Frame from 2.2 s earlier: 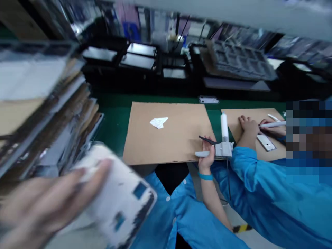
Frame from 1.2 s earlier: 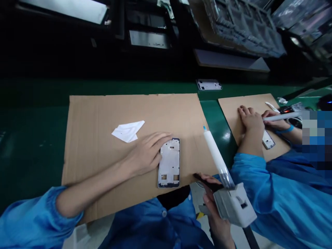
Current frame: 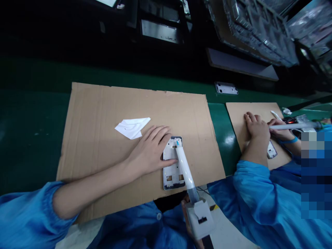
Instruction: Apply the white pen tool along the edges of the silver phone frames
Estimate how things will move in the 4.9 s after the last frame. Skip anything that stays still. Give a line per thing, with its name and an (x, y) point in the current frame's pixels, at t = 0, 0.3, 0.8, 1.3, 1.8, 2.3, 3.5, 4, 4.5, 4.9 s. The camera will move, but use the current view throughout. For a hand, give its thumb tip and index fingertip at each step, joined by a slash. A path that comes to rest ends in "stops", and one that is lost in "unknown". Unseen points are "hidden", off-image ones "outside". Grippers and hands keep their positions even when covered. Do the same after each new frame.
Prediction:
white pen-shaped glue dispenser with gray grip: (191, 190) (192, 188) (193, 188) (191, 187) (189, 183) (190, 182) (189, 181) (188, 180) stops
right hand: (248, 121)/(244, 116) (249, 121)/(244, 116) (249, 121)/(244, 117) (249, 122)/(243, 116) (248, 121)/(243, 116) (248, 122)/(243, 116) (243, 82)/(243, 83) unknown

